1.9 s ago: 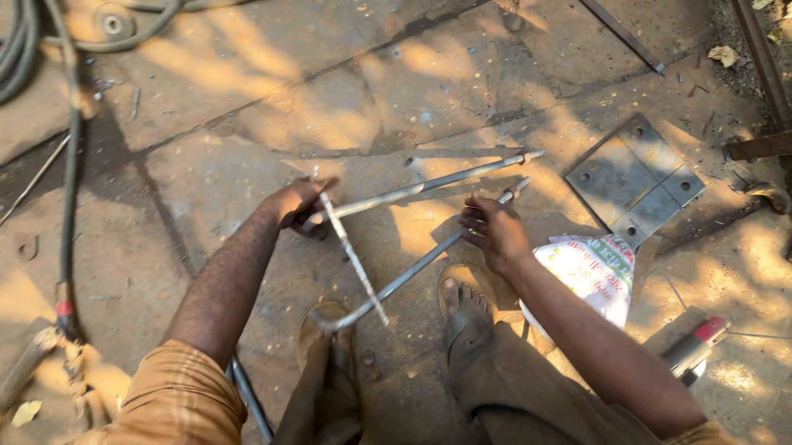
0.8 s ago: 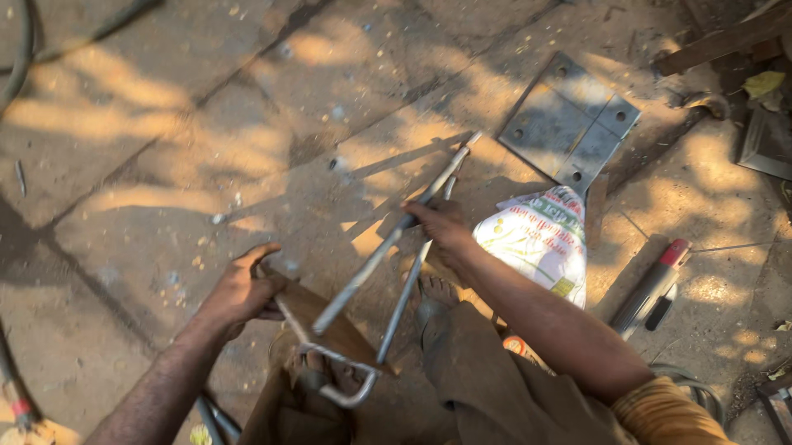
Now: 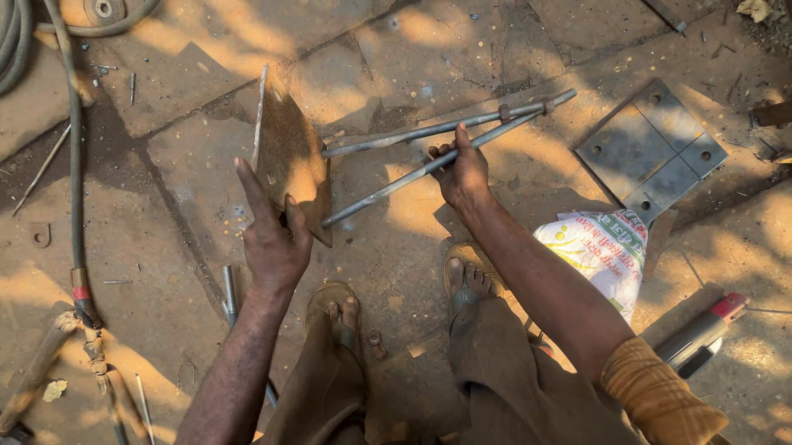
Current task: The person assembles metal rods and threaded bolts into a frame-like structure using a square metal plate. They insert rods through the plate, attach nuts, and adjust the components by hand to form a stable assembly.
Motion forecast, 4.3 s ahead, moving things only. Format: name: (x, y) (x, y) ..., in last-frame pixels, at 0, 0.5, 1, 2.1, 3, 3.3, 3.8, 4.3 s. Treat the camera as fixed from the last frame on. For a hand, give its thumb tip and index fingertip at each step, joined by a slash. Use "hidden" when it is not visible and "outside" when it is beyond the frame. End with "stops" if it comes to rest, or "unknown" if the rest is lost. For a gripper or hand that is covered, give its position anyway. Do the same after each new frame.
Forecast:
rusty square metal plate: (291, 151) (318, 214) (345, 202) (323, 219) stops
L-shaped anchor bolt with nut: (408, 135) (379, 154) stops
L-shaped anchor bolt with nut: (415, 174) (431, 212) (407, 223) stops
L-shaped steel anchor bolt: (231, 309) (231, 309) (231, 309) (196, 409) (149, 325) (169, 303) (231, 214) (286, 174)
rusty hex nut: (374, 337) (374, 337) (374, 337) (374, 337) (362, 347) (385, 293) (437, 174) (453, 150)
left hand: (298, 211)/(233, 171) (343, 275)/(310, 236) (367, 275)/(367, 241) (218, 397)/(211, 397) (203, 309)/(203, 299) (217, 292)/(216, 278) (231, 227)/(225, 205) (297, 189)/(294, 176)
right hand: (464, 128)/(458, 147) (460, 188)/(459, 208) (393, 203)/(393, 200) (402, 316)/(367, 302) (345, 365)/(335, 358) (355, 379)/(352, 358) (421, 190)/(416, 171) (450, 157)/(450, 133)

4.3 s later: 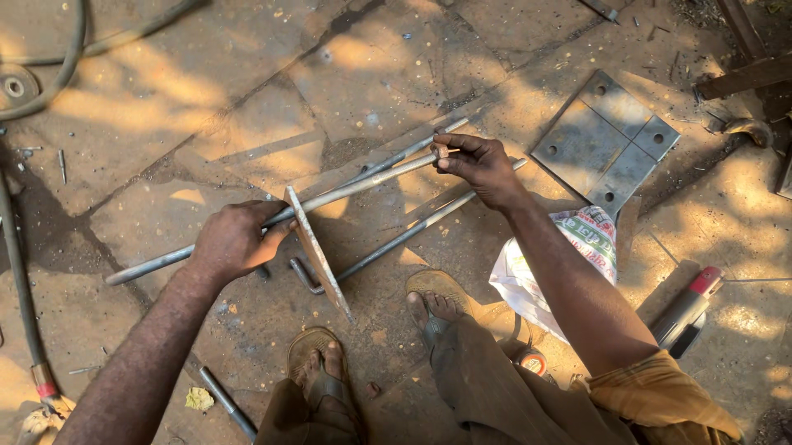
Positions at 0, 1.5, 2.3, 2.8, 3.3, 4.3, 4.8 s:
rusty hex nut: (441, 152) (454, 140) (475, 151) (450, 143) stops
left hand: (292, 228)/(285, 214) (296, 219)/(294, 207) (267, 238)/(260, 219) stops
right hand: (442, 164)/(437, 139) (460, 127)/(449, 141) (469, 157)/(473, 142) (449, 154)/(443, 132) (445, 144)/(443, 149) (452, 119)/(454, 161) (458, 116)/(459, 156)

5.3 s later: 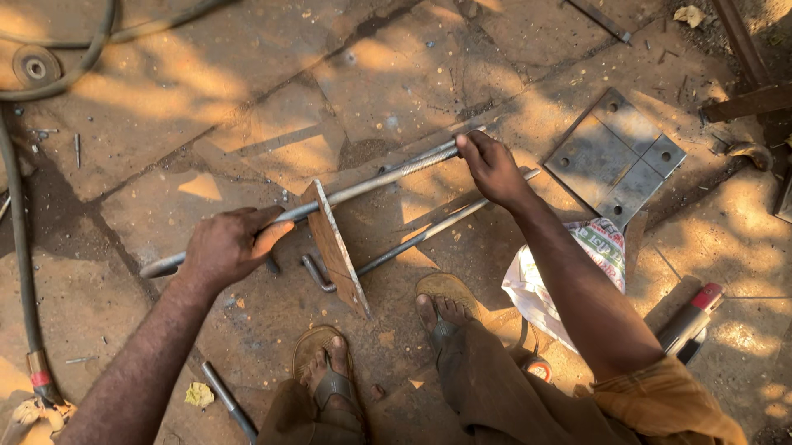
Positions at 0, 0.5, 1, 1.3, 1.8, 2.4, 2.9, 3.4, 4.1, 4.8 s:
left hand: (285, 234)/(279, 210) (220, 207)/(213, 197) (153, 245)/(120, 222) (133, 293)/(116, 280) (179, 281)/(173, 265) (147, 250)/(140, 234) (159, 304)/(121, 271) (163, 313)/(159, 287) (164, 267)/(153, 262) (164, 270)/(154, 261)
right hand: (460, 132)/(458, 156) (468, 134)/(461, 142) (461, 122)/(464, 146) (453, 125)/(461, 146) (462, 120)/(468, 144) (457, 115)/(462, 138) (458, 114)/(463, 136) (466, 130)/(468, 149) (460, 128)/(463, 147) (457, 136)/(469, 160)

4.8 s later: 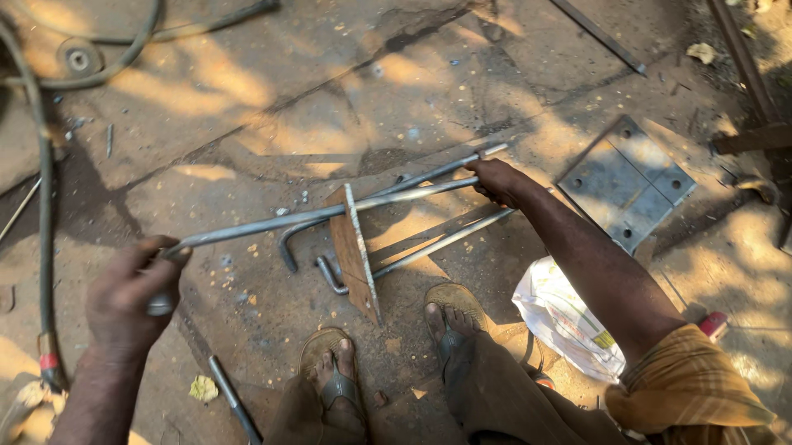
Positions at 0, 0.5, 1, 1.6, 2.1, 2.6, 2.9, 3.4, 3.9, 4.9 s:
L-shaped steel anchor bolt: (324, 213) (330, 208) (322, 213) (336, 206) (357, 190) (371, 191) (371, 199) (371, 187) stops
rusty hex nut: hidden (501, 160) (505, 167) (511, 160) (512, 140) (501, 146) (501, 161) (495, 141) (492, 150) (475, 150)
left hand: (183, 261)/(175, 252) (195, 243)/(197, 244) (188, 256)/(182, 236) (215, 242)/(214, 239) (241, 219)/(244, 246) (247, 218)/(249, 247) (248, 220)/(248, 249) (246, 215)/(247, 243) (244, 213)/(245, 242) (239, 216)/(240, 242)
right hand: (471, 160)/(481, 184) (494, 136)/(488, 158) (494, 138)/(499, 176) (511, 133)/(488, 170) (571, 171)/(528, 157) (566, 157)/(520, 152) (552, 156)/(505, 150) (560, 151)/(513, 136) (557, 160)/(513, 150) (540, 156)/(493, 153)

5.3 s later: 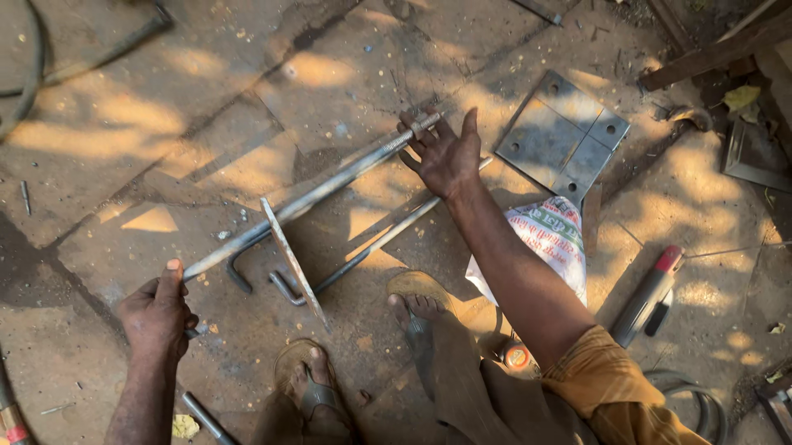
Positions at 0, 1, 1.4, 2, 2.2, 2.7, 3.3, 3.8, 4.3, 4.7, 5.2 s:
L-shaped steel anchor bolt: (304, 203) (312, 210) (307, 202) (291, 222) (302, 213) stops
L-shaped steel anchor bolt: (220, 434) (220, 434) (220, 434) (220, 434) (220, 434) outside (252, 428) (270, 411) (217, 408) (287, 348) (281, 335)
rusty hex nut: (416, 130) (413, 144) (407, 135) (388, 146) (402, 140) stops
rusty hex nut: (363, 397) (363, 397) (363, 397) (363, 397) (363, 397) (363, 397) (363, 397) (363, 397) (363, 397) (392, 381) (446, 244)
left hand: (177, 264)/(186, 291) (180, 266)/(190, 290) (178, 269)/(189, 295) (179, 301)/(175, 296) (153, 375)/(133, 366) (282, 439)/outside (273, 425)/(261, 404) (284, 409)/(278, 387) (261, 387)/(253, 366) (310, 344)/(305, 327) (323, 320)/(320, 309)
right hand: (481, 122)/(438, 125) (478, 124)/(434, 130) (474, 116)/(431, 121) (432, 224)/(421, 233) (419, 223)/(416, 229) (450, 196)/(446, 200) (436, 211)/(431, 216) (500, 278)/(498, 281) (462, 323)/(453, 315) (409, 397)/(396, 388) (453, 260)/(445, 239)

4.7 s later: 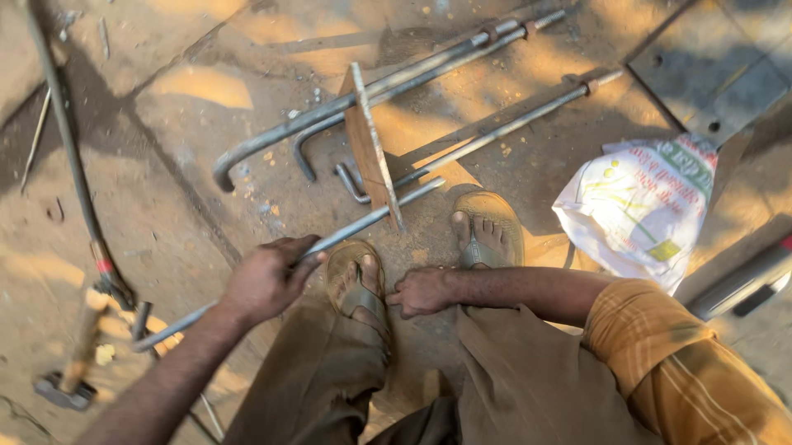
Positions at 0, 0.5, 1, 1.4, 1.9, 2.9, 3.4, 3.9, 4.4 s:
L-shaped steel anchor bolt: (297, 256) (285, 235) (284, 237) (285, 234) (289, 230) (294, 232) (295, 231) (293, 233) (290, 235)
rusty hex nut: (394, 297) (491, 178) (472, 171) (471, 166) (468, 161) (486, 150) (476, 160) stops
left hand: (321, 255)/(317, 234) (338, 233)/(335, 218) (342, 236)/(336, 225) (342, 234)/(336, 225) (341, 233)/(337, 222) (342, 235)/(338, 226) stops
right hand: (407, 314)/(396, 303) (489, 194)/(487, 169) (475, 184)/(465, 160) (472, 165)/(475, 170) (464, 162)/(476, 166) (489, 147)/(490, 133) (481, 171)/(478, 150) (483, 178)/(473, 156) (485, 179)/(475, 156)

